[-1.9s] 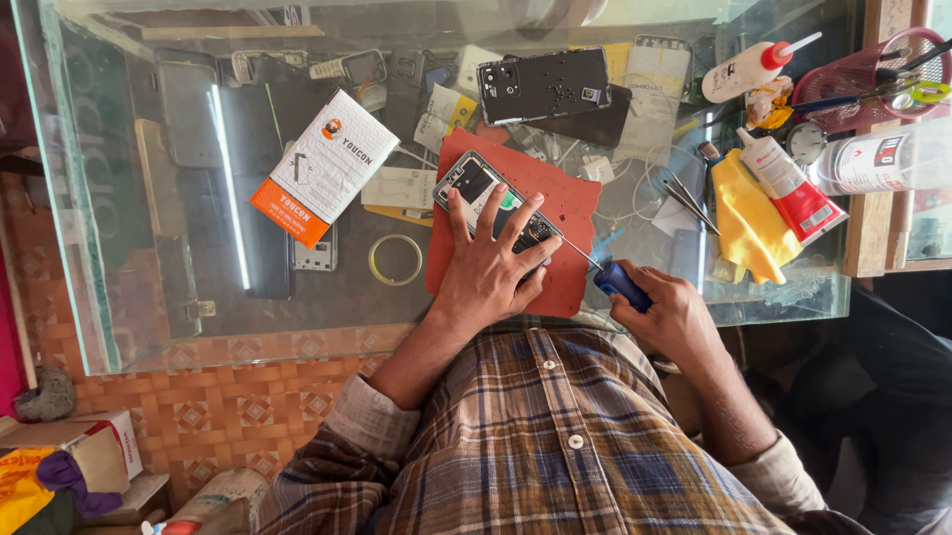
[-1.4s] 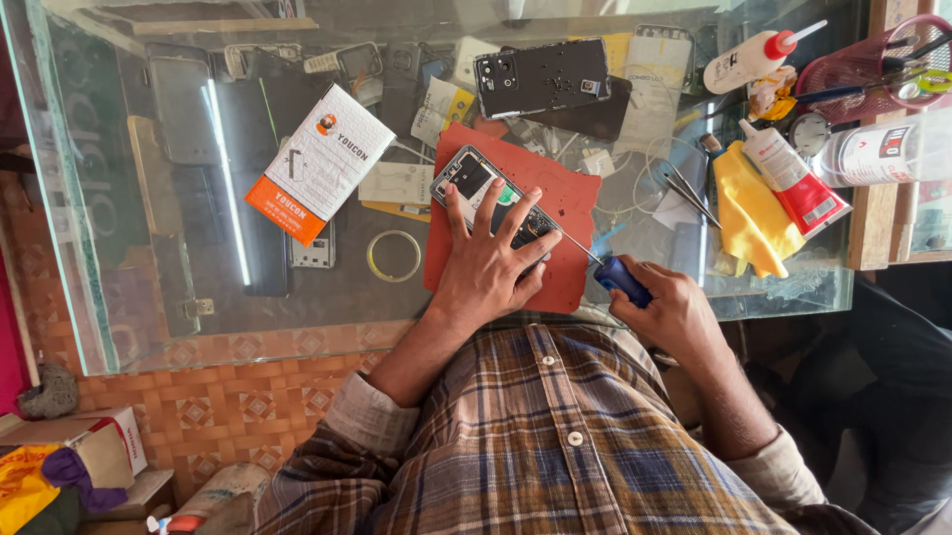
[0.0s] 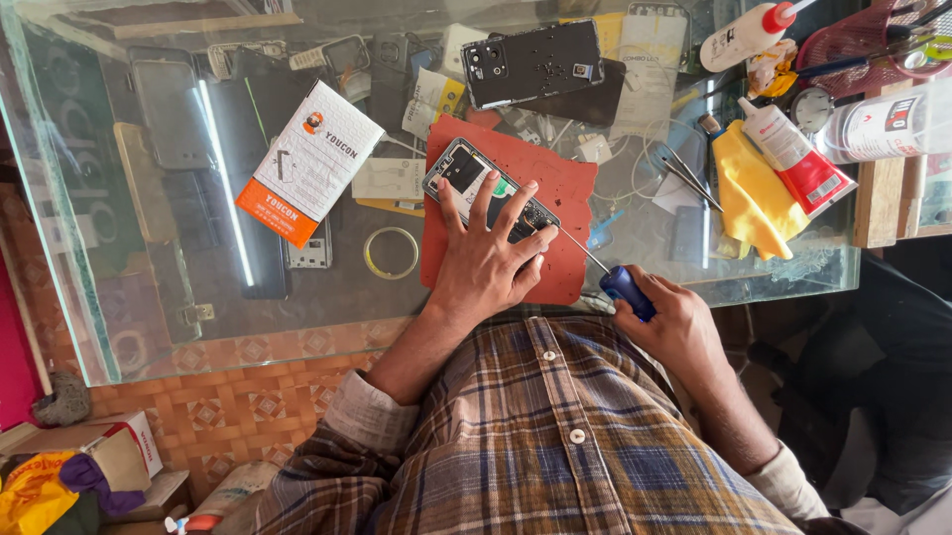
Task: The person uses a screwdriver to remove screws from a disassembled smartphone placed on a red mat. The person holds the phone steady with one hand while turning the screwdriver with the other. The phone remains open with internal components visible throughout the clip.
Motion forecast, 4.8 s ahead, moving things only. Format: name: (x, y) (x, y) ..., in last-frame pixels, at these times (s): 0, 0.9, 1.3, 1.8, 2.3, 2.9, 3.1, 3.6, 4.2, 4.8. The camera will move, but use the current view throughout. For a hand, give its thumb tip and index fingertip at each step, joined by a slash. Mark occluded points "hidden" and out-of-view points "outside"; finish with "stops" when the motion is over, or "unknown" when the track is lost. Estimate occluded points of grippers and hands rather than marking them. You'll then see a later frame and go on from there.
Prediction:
blue-handled screwdriver: (617, 282) (605, 292) (611, 286) (606, 290) (607, 288) (603, 296) (601, 297) (603, 296) (597, 304) (596, 302)
left hand: (539, 258)/(550, 230) (538, 259)/(552, 229) (539, 258)/(545, 225) (538, 257)/(548, 225) (538, 257)/(541, 221) (540, 252)/(525, 212) (541, 251)/(527, 211) (521, 247)/(517, 209) (510, 240)/(507, 205) (504, 247)/(501, 202)
right hand: (619, 307)/(624, 267) (602, 315)/(617, 278) (608, 311)/(619, 273) (604, 312)/(619, 274) (603, 310)/(619, 273) (603, 320)/(615, 281) (603, 322)/(615, 283) (603, 323)/(614, 282) (602, 330)/(607, 287) (600, 329)/(603, 288)

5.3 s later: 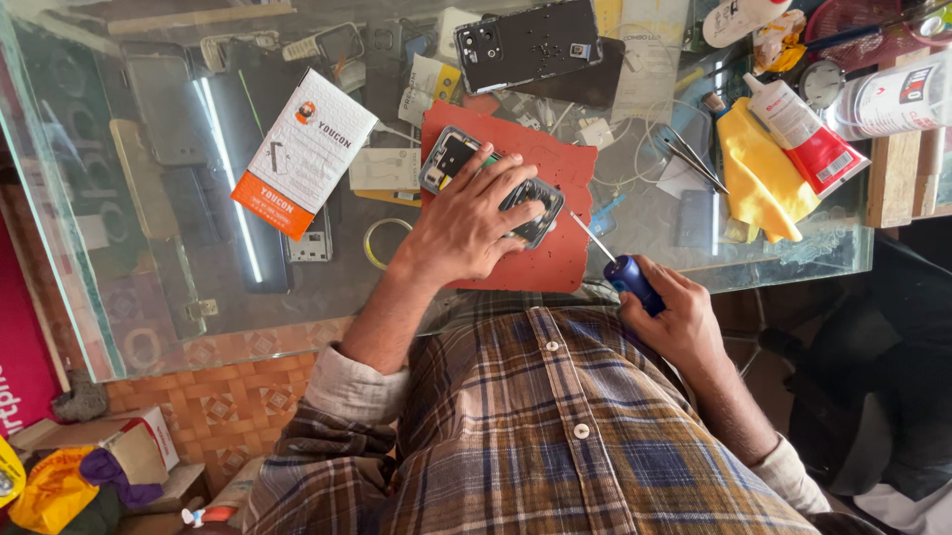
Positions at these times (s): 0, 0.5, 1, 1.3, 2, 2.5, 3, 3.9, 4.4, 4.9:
blue-handled screwdriver: (622, 270) (620, 270) (618, 266) (619, 260) (620, 259) (621, 257) (616, 241) (602, 220) (605, 218) (609, 212)
opened smartphone with green sticker: (492, 186) (512, 207) stops
left hand: (524, 249)/(538, 208) (555, 231)/(542, 182) (545, 230)/(569, 193) (546, 229)/(570, 192) (545, 230)/(570, 191) (544, 229)/(570, 192) (545, 230)/(572, 193) (544, 232)/(570, 192) stops
right hand: (627, 297)/(631, 255) (616, 291)/(633, 262) (612, 288)/(628, 255) (615, 281)/(631, 249) (617, 281)/(632, 252) (618, 279)/(635, 246) (613, 263)/(629, 229) (600, 241)/(616, 205) (601, 242)/(616, 205) (606, 237)/(622, 197)

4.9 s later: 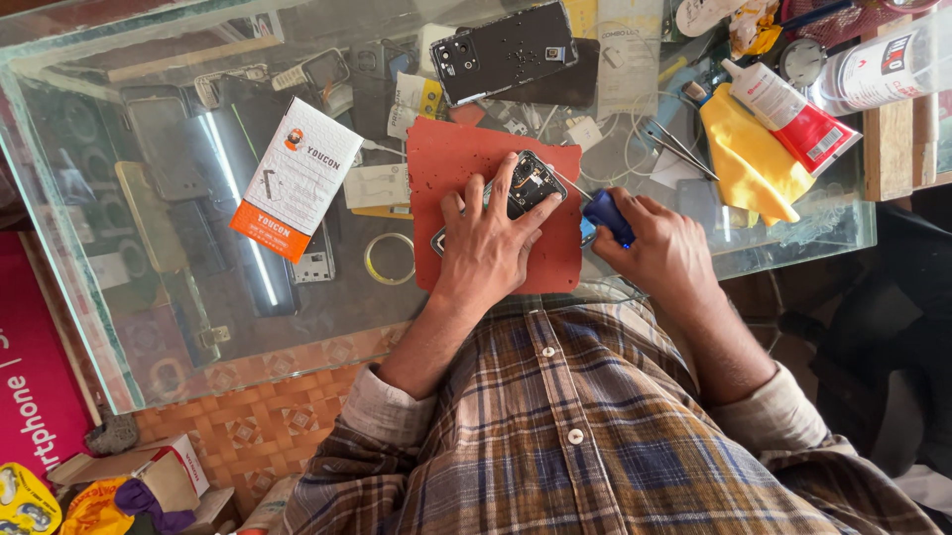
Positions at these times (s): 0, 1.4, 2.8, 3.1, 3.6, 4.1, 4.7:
blue-handled screwdriver: (601, 208) (640, 217) (633, 234) (630, 233) (624, 230) (626, 233) (596, 248)
opened smartphone with green sticker: (500, 208) (498, 218) (488, 207) (487, 206) (488, 207) (483, 206) (477, 207)
left hand: (532, 232)/(557, 193) (523, 141)/(515, 156) (521, 246)/(532, 171) (523, 245)/(537, 184) (524, 246)/(530, 169) (534, 275)/(502, 165) (515, 274)/(514, 206)
right hand: (600, 233)/(613, 192) (643, 241)/(649, 203) (634, 261)/(642, 218) (631, 260)/(639, 218) (626, 254)/(633, 214) (630, 259)/(635, 215) (600, 272)/(602, 229)

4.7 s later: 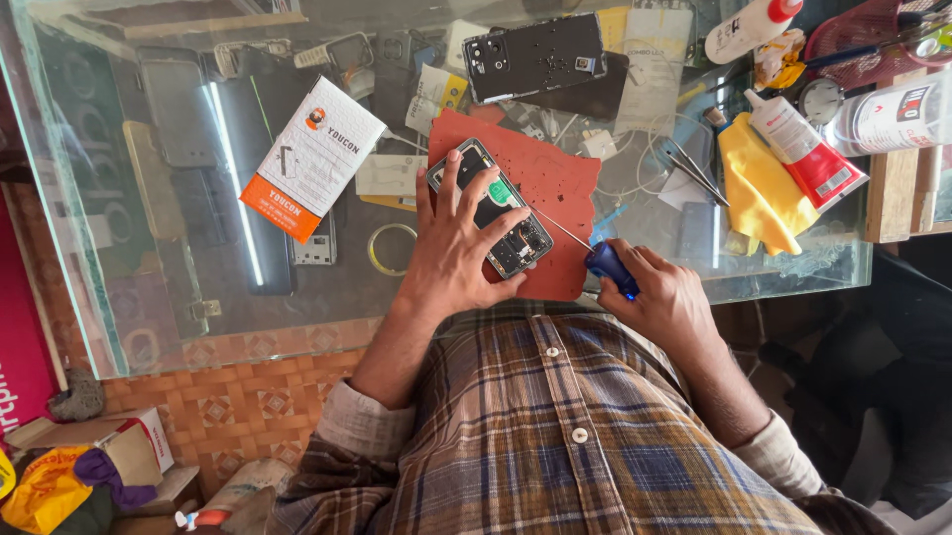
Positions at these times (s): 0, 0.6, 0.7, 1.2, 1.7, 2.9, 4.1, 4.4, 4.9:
blue-handled screwdriver: (602, 260) (594, 257) (593, 257) (588, 256) (582, 255) (569, 241) (594, 268) (592, 259) (584, 253)
left hand: (520, 278)/(526, 210) (520, 274)/(524, 213) (520, 274)/(524, 214) (523, 275)/(525, 211) (523, 274)/(526, 210) (524, 275)/(527, 207) (524, 292)/(514, 205) (549, 291)/(518, 202) (545, 287)/(519, 199)
right hand: (604, 284)/(609, 241) (595, 282)/(603, 240) (595, 283)/(604, 241) (588, 281)/(600, 240) (581, 280)/(592, 235) (568, 265)/(585, 216) (592, 289)/(602, 245) (592, 283)/(604, 238) (583, 275)/(593, 233)

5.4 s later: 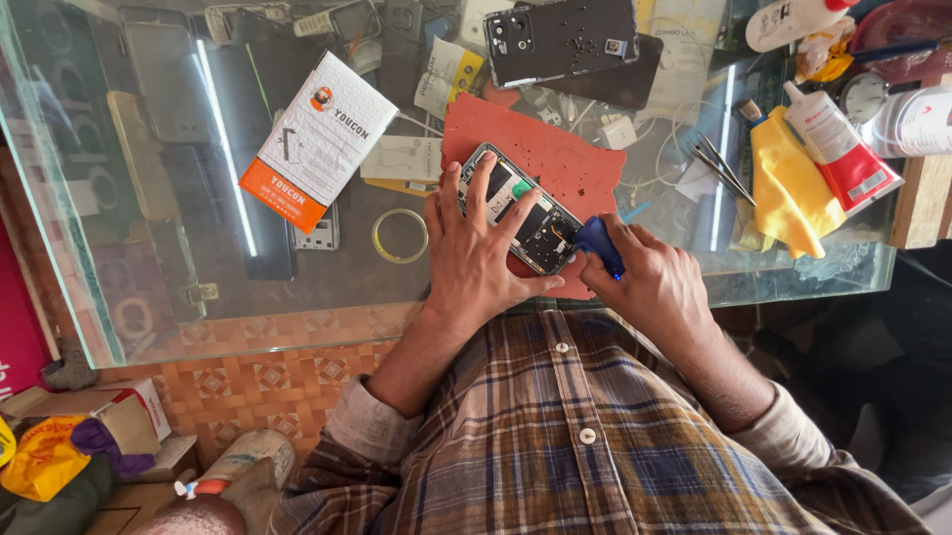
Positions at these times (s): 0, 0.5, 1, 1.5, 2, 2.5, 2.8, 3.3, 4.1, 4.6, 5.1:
blue-handled screwdriver: (592, 236) (595, 232) (584, 223) (580, 215) (568, 210) (570, 206) (613, 245) (609, 296) (589, 310) (581, 312) (607, 296)
left hand: (559, 287)/(534, 190) (558, 285)/(539, 188) (558, 285)/(536, 186) (557, 285)/(531, 182) (556, 284)/(529, 178) (556, 285)/(530, 173) (531, 242)/(504, 182) (528, 270)/(533, 240) (505, 283)/(509, 248) (495, 286)/(501, 253) (410, 241)/(411, 213)
right hand: (588, 260)/(609, 217) (592, 257)/(609, 217) (586, 247)/(598, 207) (582, 240)/(595, 200) (572, 231)/(584, 194) (574, 224)/(586, 185) (625, 269)/(616, 235) (628, 320)/(601, 293) (606, 330)/(579, 304) (600, 334)/(576, 305) (624, 316)/(599, 297)

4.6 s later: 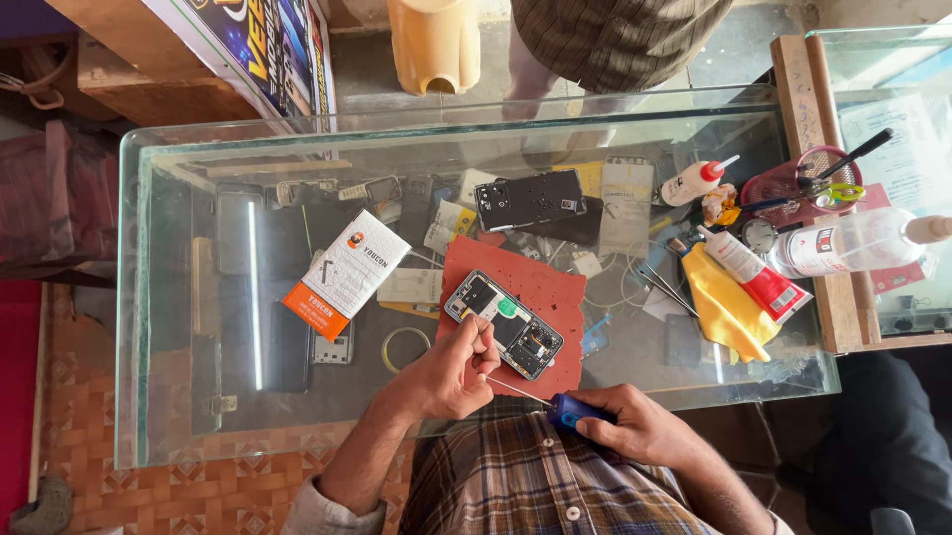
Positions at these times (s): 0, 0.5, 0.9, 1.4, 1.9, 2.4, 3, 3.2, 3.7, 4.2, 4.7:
blue-handled screwdriver: (564, 409) (587, 395) (593, 348) (595, 362) (584, 358) (571, 342) (573, 337) (571, 333) (569, 329) (566, 330) (560, 321)
left hand: (484, 381)/(488, 350) (412, 341)/(414, 316) (426, 290)/(415, 282) (540, 372)/(521, 311) (541, 370)/(517, 300) (541, 369)/(510, 289) stops
right hand: (582, 428)/(560, 403) (603, 412)/(581, 397) (594, 370)/(600, 336) (597, 383)/(602, 348) (585, 380)/(594, 343) (574, 363)/(581, 327) (576, 361)/(581, 321) (571, 356)/(579, 318) (571, 352)/(580, 309) (563, 352)/(579, 314) (561, 343)/(573, 306)

